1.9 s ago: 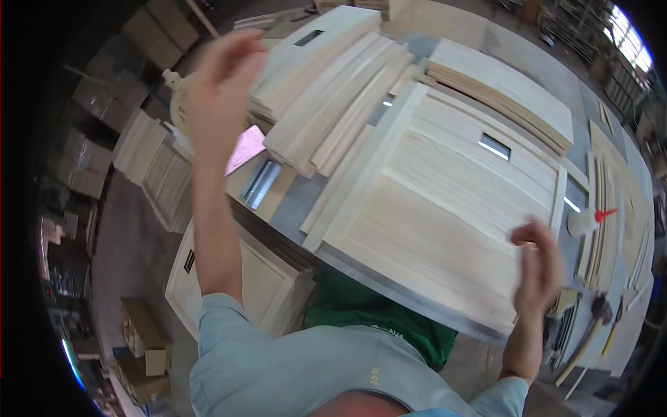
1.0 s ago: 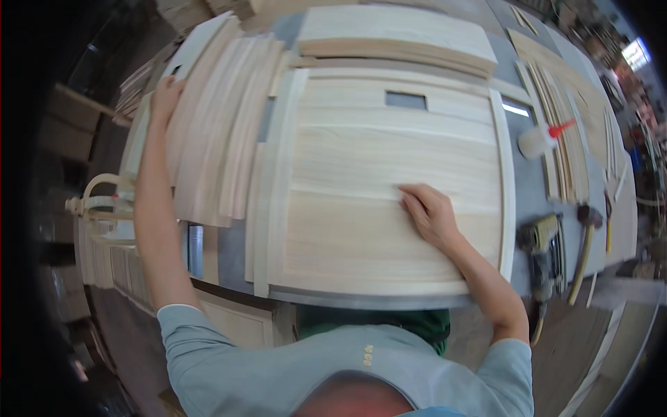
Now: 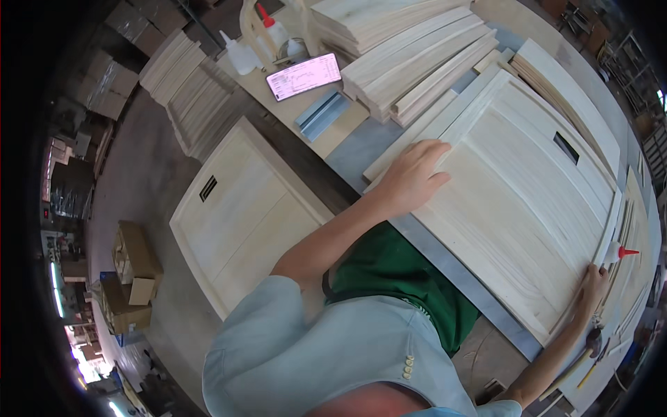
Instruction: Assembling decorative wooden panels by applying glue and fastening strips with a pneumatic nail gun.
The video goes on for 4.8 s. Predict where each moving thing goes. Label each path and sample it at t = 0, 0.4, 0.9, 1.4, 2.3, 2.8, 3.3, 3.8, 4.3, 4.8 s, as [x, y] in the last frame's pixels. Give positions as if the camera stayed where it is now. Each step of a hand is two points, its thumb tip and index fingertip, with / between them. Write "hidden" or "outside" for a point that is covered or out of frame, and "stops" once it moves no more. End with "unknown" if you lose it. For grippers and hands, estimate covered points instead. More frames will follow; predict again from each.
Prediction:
framed wooden panel with slot: [511, 198] [548, 178] [218, 192] [257, 231] [257, 230] [251, 231] [256, 222] [256, 223] [249, 205] [249, 205]
wooden board with rectangular slot: [365, 8] [365, 8] [365, 8] [365, 8] [365, 8] [365, 8] [365, 8] [365, 8] [365, 8] outside
left hand: [444, 176]/[446, 146] [458, 150]/[448, 112] [143, 287]/[139, 277] [205, 293]/[205, 292] [218, 293]/[217, 297] [214, 301]/[228, 297] [226, 317]/[233, 305] [225, 319]/[232, 307] [176, 294]/[172, 291] [401, 25]/[395, 8]
right hand: [591, 266]/[591, 267] [619, 294]/[624, 287] [279, 85]/[291, 69] [297, 185]/[306, 174] [312, 199]/[325, 188] [315, 192]/[324, 185] [336, 191]/[336, 201] [333, 193]/[333, 204] [349, 215]/[357, 205] [512, 238]/[507, 232]

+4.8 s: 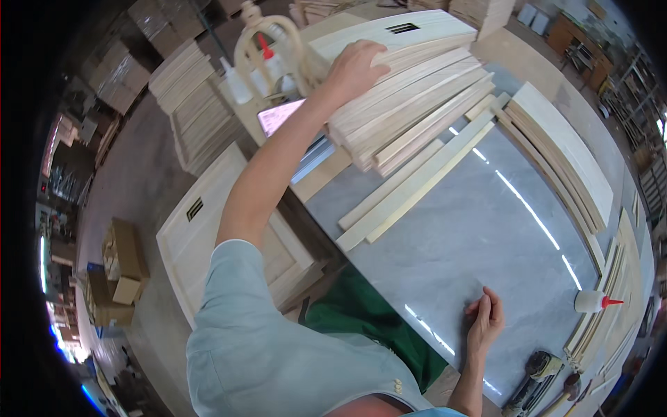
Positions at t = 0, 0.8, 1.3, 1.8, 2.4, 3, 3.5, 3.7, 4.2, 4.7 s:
wooden board with rectangular slot: [396, 33] [405, 33] [529, 225] [534, 208] [534, 206] stops
plain wooden board with wavy grain: [573, 146] [573, 146] [573, 146] [573, 146] [573, 146] [566, 150] [568, 164] [530, 231] [509, 244] [465, 298]
plain wooden board: hidden hidden hidden hidden hidden hidden hidden [519, 236] [501, 246] [503, 237]
left hand: [387, 69]/[383, 50] [424, 43]/[412, 32] [512, 242]/[530, 226] [519, 219]/[533, 208] [516, 216]/[529, 204] [516, 102]/[506, 93] [507, 102]/[498, 88] [456, 176]/[454, 159] [444, 186]/[437, 167] [383, 249]/[384, 222]
right hand: [482, 297]/[477, 290] [488, 301]/[485, 294] [586, 311]/[583, 299] [569, 283]/[570, 281] [562, 277]/[570, 277] [601, 215]/[598, 223] [610, 247]/[605, 251] [574, 318]/[573, 317] [552, 318]/[553, 319] [510, 382]/[517, 378]

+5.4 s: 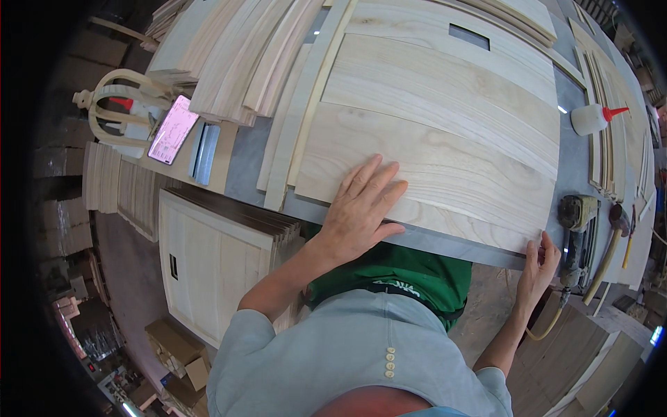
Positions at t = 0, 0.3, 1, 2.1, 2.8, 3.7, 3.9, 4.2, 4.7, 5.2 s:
plain wooden board with wavy grain: [429, 177] [423, 176] [423, 161] [387, 175] stops
white glue bottle with red nozzle: [591, 119] [591, 119] [591, 119] [591, 119] [591, 119] [591, 119] [591, 119] [590, 115] [493, 122] [417, 165]
right hand: [534, 245]/[543, 235] [551, 213]/[561, 201] [546, 158]/[559, 151] [577, 236]/[591, 227] [549, 186]/[558, 174] [603, 220]/[617, 219] [616, 185]/[626, 187] [581, 110]/[587, 108] [491, 147]/[511, 92] [476, 178]/[446, 145]

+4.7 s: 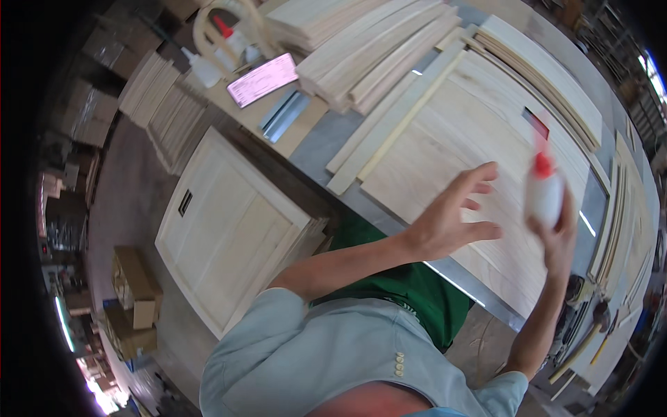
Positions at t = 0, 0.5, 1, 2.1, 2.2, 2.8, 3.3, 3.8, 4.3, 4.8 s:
white glue bottle with red nozzle: [543, 195] [487, 204] [497, 163] [457, 147] [446, 148] [427, 148] [431, 136] [473, 91] [498, 58] [512, 44]
left hand: [490, 232]/[492, 171] [496, 221]/[482, 179] [419, 233]/[430, 217] [411, 228]/[418, 218] [411, 228]/[418, 219] [410, 228]/[417, 219] [411, 227]/[417, 219] [411, 227]/[417, 220] [409, 231]/[416, 224] [406, 238]/[416, 228]
right hand: [531, 215]/[557, 180] [515, 233]/[499, 202] [530, 176]/[519, 150] [479, 151]/[474, 134] [465, 152]/[462, 137] [440, 148]/[443, 140] [444, 137]/[447, 130] [483, 89]/[485, 87] [503, 58]/[507, 57] [512, 40]/[520, 43]

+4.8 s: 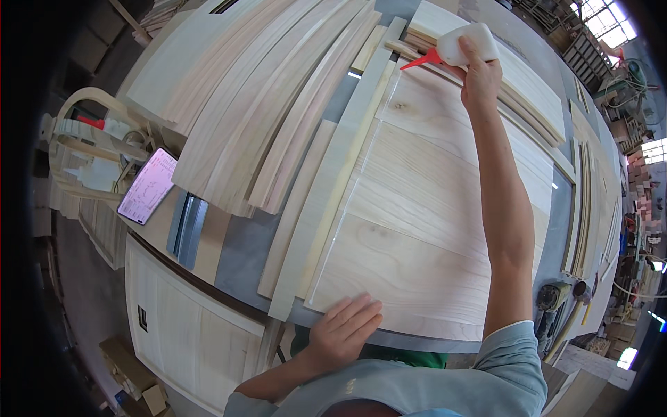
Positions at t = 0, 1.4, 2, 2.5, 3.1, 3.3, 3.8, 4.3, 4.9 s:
white glue bottle with red nozzle: [464, 46] [578, 163] [584, 186] [584, 218] [581, 250] [580, 260] [572, 296] [555, 326] [540, 343]
left hand: [369, 327]/[377, 318] [354, 323]/[361, 315] [353, 321]/[362, 314] [356, 316]/[367, 309] [361, 314]/[372, 307] [361, 315]/[372, 307] [361, 313]/[371, 305] [361, 313]/[372, 305] [345, 292]/[363, 280]
right hand: [461, 38]/[468, 37] [582, 156]/[582, 157] [590, 180]/[588, 181] [589, 212]/[587, 212] [585, 245]/[582, 241] [584, 257]/[583, 253] [578, 295]/[578, 289] [562, 326]/[563, 320] [543, 354]/[547, 334]

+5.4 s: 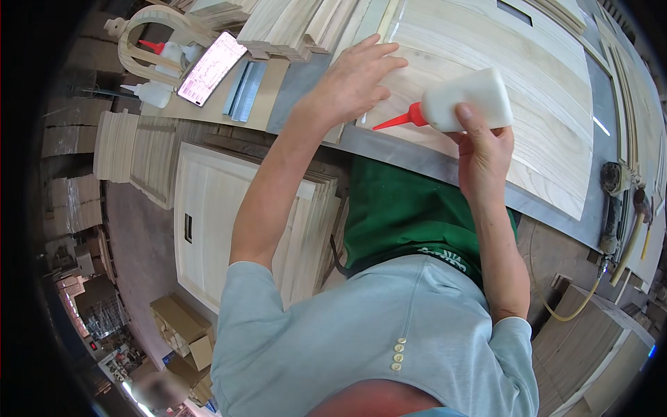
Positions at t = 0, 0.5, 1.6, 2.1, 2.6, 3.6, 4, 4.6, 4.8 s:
white glue bottle with red nozzle: [463, 103] [509, 130] [610, 248] [512, 108] [469, 100] [623, 104] stops
long narrow wooden strip: hidden hidden hidden hidden hidden outside outside outside [474, 4]
left hand: [381, 88]/[399, 62] [377, 88]/[396, 64] [368, 91]/[389, 63] [487, 143]/[493, 78] [483, 120]/[478, 48] [296, 28]/[292, 13] [305, 23]/[299, 8] [302, 5]/[292, 7] [373, 47]/[371, 42]
right hand: [467, 103]/[471, 87] [516, 132]/[519, 117] [626, 251]/[626, 237] [545, 106]/[509, 88] [487, 131]/[510, 79] [622, 117]/[628, 116] [625, 146]/[625, 135] [610, 173]/[611, 157] [596, 172]/[597, 156]

